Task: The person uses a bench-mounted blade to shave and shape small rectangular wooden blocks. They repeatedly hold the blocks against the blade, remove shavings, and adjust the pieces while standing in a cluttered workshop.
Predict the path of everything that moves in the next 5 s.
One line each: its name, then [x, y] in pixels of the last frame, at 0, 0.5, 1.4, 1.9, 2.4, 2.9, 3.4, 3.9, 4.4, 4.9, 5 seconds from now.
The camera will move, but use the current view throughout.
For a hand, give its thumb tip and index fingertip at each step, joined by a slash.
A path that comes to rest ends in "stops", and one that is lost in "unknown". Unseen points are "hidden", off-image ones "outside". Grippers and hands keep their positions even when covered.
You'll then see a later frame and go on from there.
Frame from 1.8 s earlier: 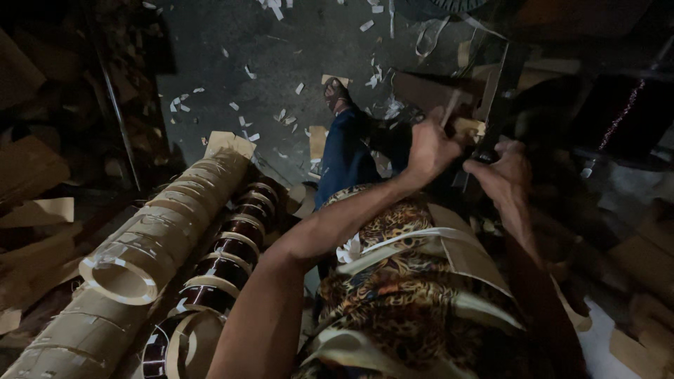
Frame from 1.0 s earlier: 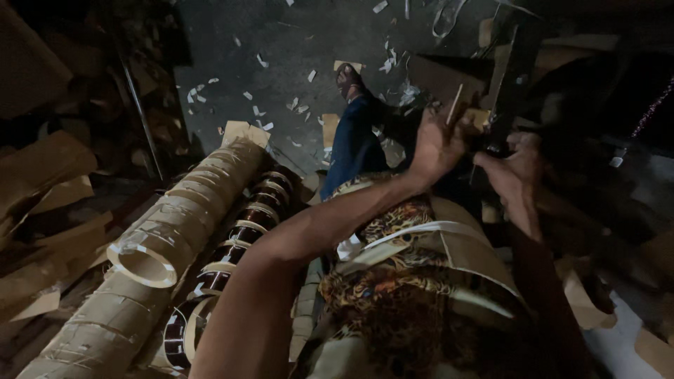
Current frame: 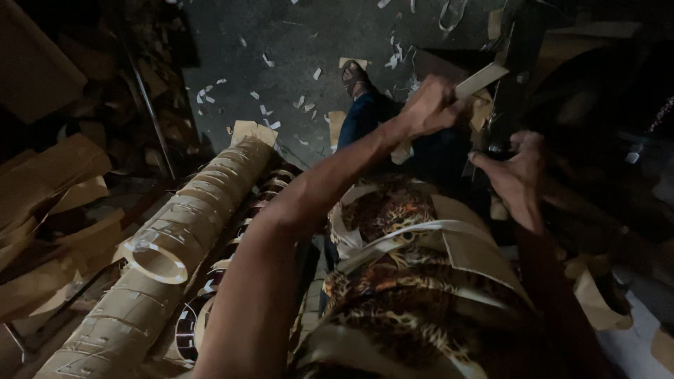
pale tan rectangular strip: [479, 81] [447, 107] [434, 121] [423, 129] [427, 120] [413, 117] [426, 109] [483, 99] [469, 51] [473, 42] [472, 42]
small yellow-brown strip: [480, 109] [474, 120] [463, 128] [456, 125] [458, 124] [443, 127] [453, 122] [455, 124] stops
left hand: [473, 102]/[458, 104] [465, 120]/[453, 130] [455, 124]/[453, 124] [452, 134]/[447, 138] [457, 128]/[452, 134] [439, 127]/[434, 131] [445, 130]/[442, 113] [481, 125]/[472, 106] [488, 98]/[481, 72] [474, 87]/[481, 60] [480, 92]/[474, 63]
right hand: [475, 153]/[515, 135] [473, 157]/[514, 139] [471, 148]/[506, 141] [476, 151]/[506, 137] [477, 162]/[503, 147] [465, 162]/[491, 144] [496, 81]/[519, 70] [507, 95]/[520, 90] [498, 86]/[523, 81] [503, 104]/[509, 98] [505, 98]/[520, 93]

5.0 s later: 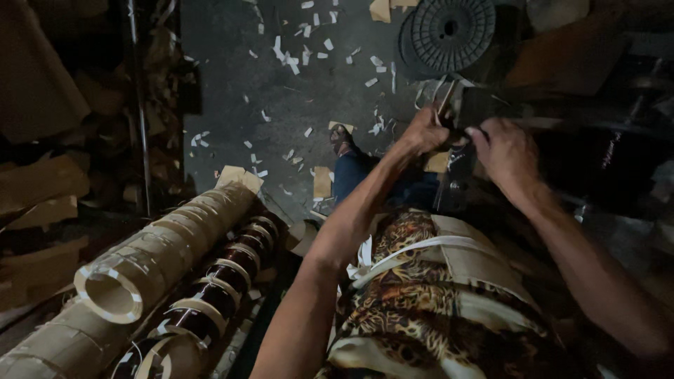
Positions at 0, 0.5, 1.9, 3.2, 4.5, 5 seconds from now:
pale tan rectangular strip: [445, 99] [446, 99] [430, 171] [391, 161] [409, 134] [415, 136]
left hand: [454, 138]/[447, 116] [452, 136]/[454, 115] [453, 202]/[428, 183] [412, 161]/[407, 160] [414, 155]/[397, 167] [429, 154]/[419, 161]
right hand: [473, 136]/[485, 133] [465, 146]/[470, 125] [456, 185]/[472, 184] [465, 178]/[481, 164] [432, 181]/[465, 170] [433, 179]/[464, 170]

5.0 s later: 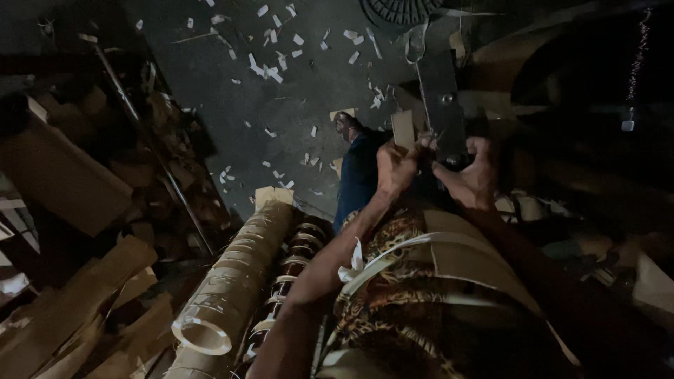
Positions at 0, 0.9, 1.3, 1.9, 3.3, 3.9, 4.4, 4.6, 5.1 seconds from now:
pale tan rectangular strip: [402, 130] [414, 124] [415, 127] [435, 174] [462, 148] [458, 150] [441, 164] [440, 178] [421, 186]
left hand: [423, 144]/[416, 152] [421, 135]/[422, 131] [419, 133]/[417, 138] [426, 182]/[421, 149] [396, 134]/[396, 122] [411, 148]/[412, 135] [393, 118]/[398, 112] [372, 120]/[378, 110] [374, 158]/[377, 144]
right hand: [437, 164]/[468, 143] [437, 169]/[461, 138] [436, 172]/[457, 139] [452, 174]/[439, 159] [461, 148]/[458, 125] [462, 129]/[451, 118] [452, 133]/[450, 113] [456, 134]/[472, 114] [439, 174]/[435, 145]

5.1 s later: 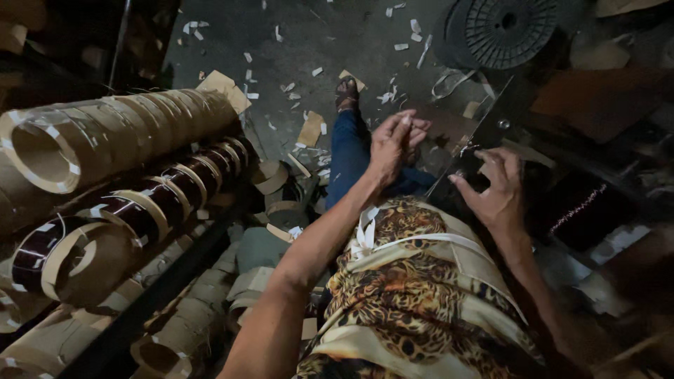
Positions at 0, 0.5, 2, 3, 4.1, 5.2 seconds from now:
left hand: [403, 124]/[411, 118] [387, 93]/[393, 86] [458, 177]/[466, 156] [491, 114]/[503, 85] [492, 118]/[491, 111] [490, 151]/[469, 164]
right hand: [454, 179]/[476, 154] [457, 175]/[476, 146] [474, 176]/[474, 154] [513, 122]/[518, 103] [511, 112]/[520, 117] [466, 176]/[470, 167]

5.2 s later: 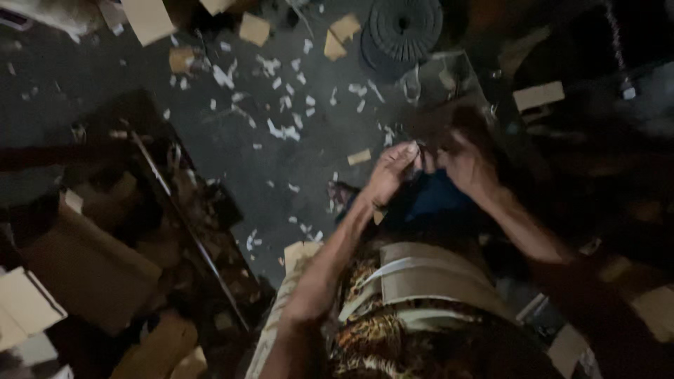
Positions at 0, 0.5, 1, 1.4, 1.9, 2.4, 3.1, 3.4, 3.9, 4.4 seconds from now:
left hand: [412, 144]/[414, 164] [409, 144]/[415, 155] [267, 203]/[274, 214] [177, 223]/[187, 232] [258, 146]/[259, 141] [455, 108]/[464, 103] [463, 80]/[464, 77] [405, 122]/[403, 119] [343, 191]/[338, 191] [337, 177]/[331, 179]
right hand: [446, 150]/[441, 142] [432, 167]/[436, 154] [318, 220]/[313, 214] [417, 142]/[408, 132] outside outside outside [663, 62]/outside [634, 24]/[654, 11] [630, 62]/[650, 47]

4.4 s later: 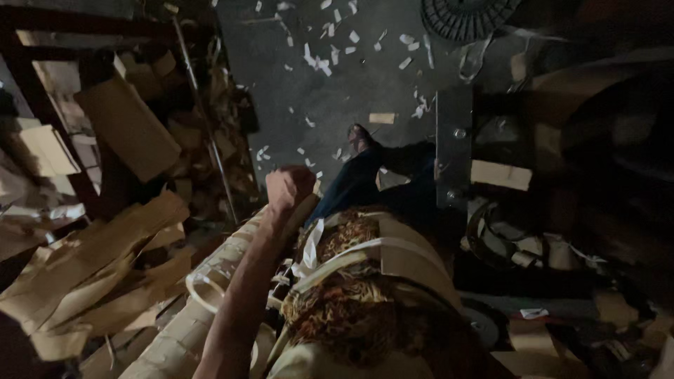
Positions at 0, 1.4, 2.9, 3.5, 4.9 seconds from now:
pale tan rectangular strip: [500, 175] [484, 162] [489, 164] [487, 158] [498, 159]
left hand: [311, 182]/[306, 182] [439, 163]/[446, 142] [454, 152]/[459, 124] [406, 121]/[451, 110] [438, 152]/[434, 145]
right hand: [592, 178]/[618, 171] [494, 157]/[493, 147] [501, 157]/[504, 144] [500, 156]/[501, 143] [514, 156]/[514, 163]

